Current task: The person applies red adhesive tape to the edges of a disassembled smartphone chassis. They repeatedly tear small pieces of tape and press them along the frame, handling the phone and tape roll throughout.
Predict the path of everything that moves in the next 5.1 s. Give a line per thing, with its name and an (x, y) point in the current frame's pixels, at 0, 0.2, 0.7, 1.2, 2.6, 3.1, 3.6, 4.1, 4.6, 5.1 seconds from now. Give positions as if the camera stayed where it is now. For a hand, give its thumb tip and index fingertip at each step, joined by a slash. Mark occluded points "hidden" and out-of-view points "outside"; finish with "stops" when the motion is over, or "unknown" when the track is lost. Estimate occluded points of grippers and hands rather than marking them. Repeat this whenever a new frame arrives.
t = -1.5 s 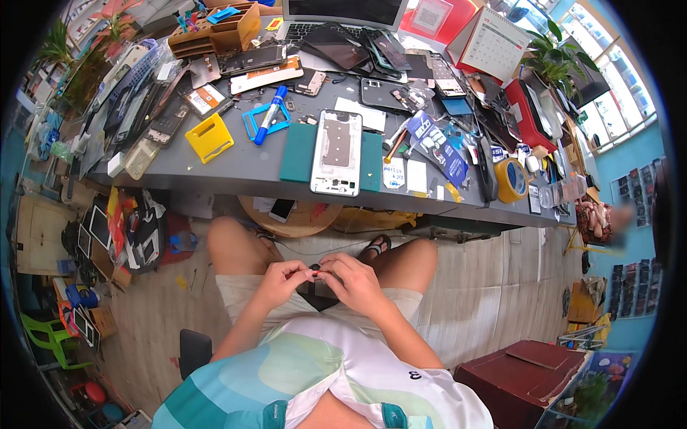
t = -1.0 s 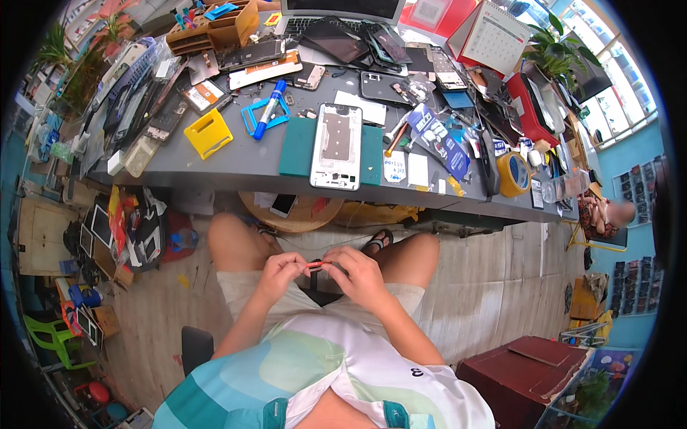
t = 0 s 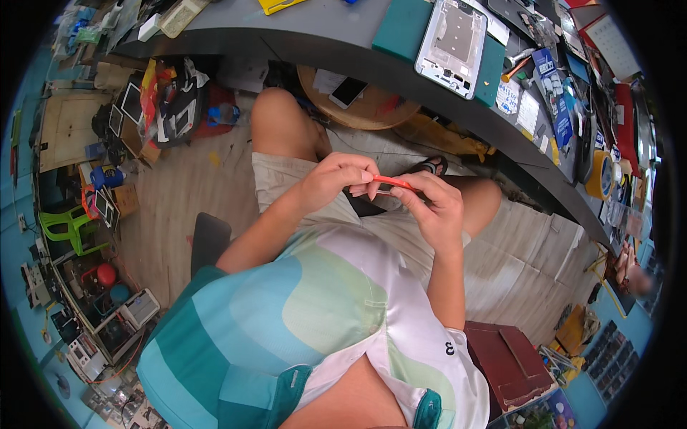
red adhesive tape roll: (389, 184) (391, 191) (391, 192) (385, 197) (392, 181) (389, 190) (393, 187) (384, 194) (381, 192) (374, 187)
left hand: (363, 178)/(371, 192) (375, 189)/(374, 199) (354, 186)/(359, 198) (372, 198)/(368, 209) (364, 176)/(358, 191) (369, 187)/(362, 199) (362, 182)/(360, 196) (372, 194)/(363, 204) (372, 194)/(368, 201) (373, 190)/(370, 197)
right hand: (395, 192)/(397, 180) (392, 198)/(392, 183) (405, 202)/(404, 190) (397, 204)/(397, 194) (392, 192)/(396, 175) (398, 200)/(399, 190) (396, 197)/(399, 176) (395, 201)/(396, 191) (393, 199)/(393, 189) (391, 195)/(394, 184)

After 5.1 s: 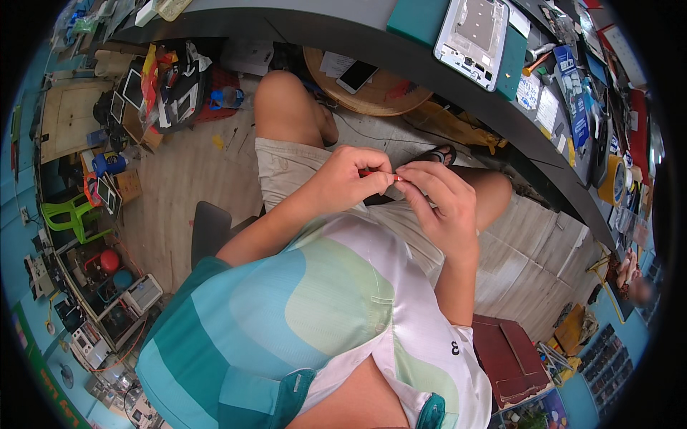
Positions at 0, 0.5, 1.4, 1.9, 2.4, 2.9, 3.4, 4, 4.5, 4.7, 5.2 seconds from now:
red adhesive tape roll: (383, 177) (381, 178) (382, 199) (377, 189) (383, 183) (390, 181) (391, 184) (402, 190) (408, 194) (412, 192) (411, 189)
left hand: (382, 180)/(379, 188) (387, 183)/(380, 187) (383, 162)/(385, 172) (395, 161)/(395, 161) (349, 195)/(386, 202) (381, 228)/(368, 214) (380, 226)/(369, 219) (371, 223)/(385, 215) (373, 233)/(403, 211) (380, 230)/(403, 207) (386, 233)/(406, 207)
right hand: (401, 187)/(405, 175) (404, 186)/(406, 178) (420, 180)/(417, 174) (442, 154)/(439, 147) (462, 140)/(459, 132) (476, 129)/(476, 124) (483, 135)/(482, 131) (493, 134)/(495, 130) (505, 132)/(506, 128) (510, 126)/(511, 122) (516, 112)/(516, 109)

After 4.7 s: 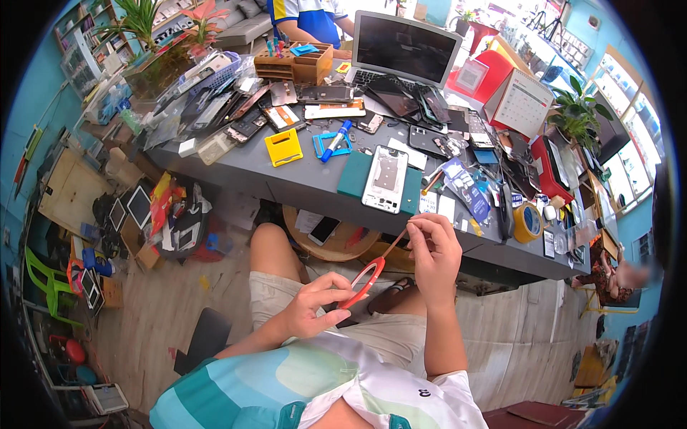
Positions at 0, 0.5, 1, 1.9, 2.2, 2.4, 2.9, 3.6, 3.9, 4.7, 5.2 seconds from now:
red adhesive tape roll: (362, 284) (360, 281) (357, 276) (356, 276) (359, 266) (357, 255) (357, 236) (362, 212) (366, 207) (375, 208) (373, 207)
left hand: (346, 316)/(358, 296) (350, 315)/(360, 296) (349, 309)/(360, 288) (347, 306)/(360, 284) (349, 300)/(358, 282) (351, 291)/(357, 272) (351, 272)/(357, 242) (357, 242)/(359, 218) (360, 235)/(358, 208) (372, 238)/(367, 204) (371, 236)/(366, 201)
right hand: (412, 227)/(413, 225) (413, 218)/(414, 216) (408, 200)/(409, 198) (406, 194)/(408, 194) (403, 185)/(405, 184) (398, 176)/(399, 173) (394, 154)/(395, 152) (383, 150)/(383, 147) stops

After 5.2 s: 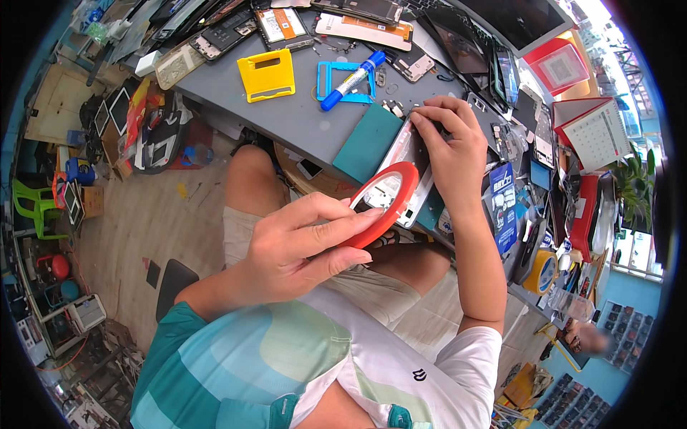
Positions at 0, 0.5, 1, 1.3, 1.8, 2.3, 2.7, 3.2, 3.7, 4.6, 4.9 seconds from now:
red adhesive tape roll: (379, 206) (378, 204) (386, 209) (396, 209) (392, 207) (389, 205) (388, 204) (386, 205) (385, 204) (381, 203) (379, 204)
left hand: (360, 261)/(370, 213) (359, 259)/(369, 212) (364, 265)/(377, 218) (372, 268)/(388, 220) (371, 264)/(384, 216) (369, 263)/(380, 214) (369, 262)/(380, 213) (368, 261)/(379, 214) (368, 260)/(379, 213) (363, 257)/(372, 212) (362, 258)/(372, 214)
right hand: (417, 118)/(421, 110) (417, 117)/(421, 109) (424, 118)/(427, 110) (428, 118)/(431, 111) (421, 116)/(425, 108) (421, 116)/(423, 107) (420, 116)/(423, 107) (419, 116)/(422, 108) (418, 115)/(422, 108) (432, 109)/(427, 97) (435, 145)/(414, 129)

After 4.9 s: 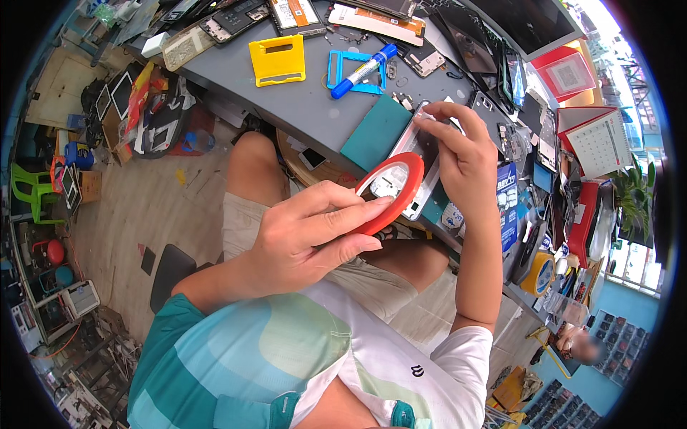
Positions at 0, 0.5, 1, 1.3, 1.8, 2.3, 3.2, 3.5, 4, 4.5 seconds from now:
red adhesive tape roll: (385, 195) (386, 192) (401, 190) (402, 191) (400, 185) (395, 169) (396, 171) (373, 194) (370, 193) (369, 190)
left hand: (367, 248)/(380, 203) (370, 245)/(382, 195) (382, 240)/(399, 191) (386, 239)/(402, 191) (382, 230)/(400, 181) (379, 205)/(396, 161) (384, 199)/(396, 155) (370, 206)/(379, 154) (367, 205)/(372, 152) (370, 189)/(378, 143)
right hand: (442, 140)/(423, 123) (439, 143)/(418, 127) (436, 145)/(413, 129) (433, 147)/(411, 130) (433, 153)/(411, 137) (428, 161)/(407, 147) (426, 174)/(401, 157) (426, 174)/(402, 158) (416, 181)/(393, 170) (412, 184)/(391, 173)

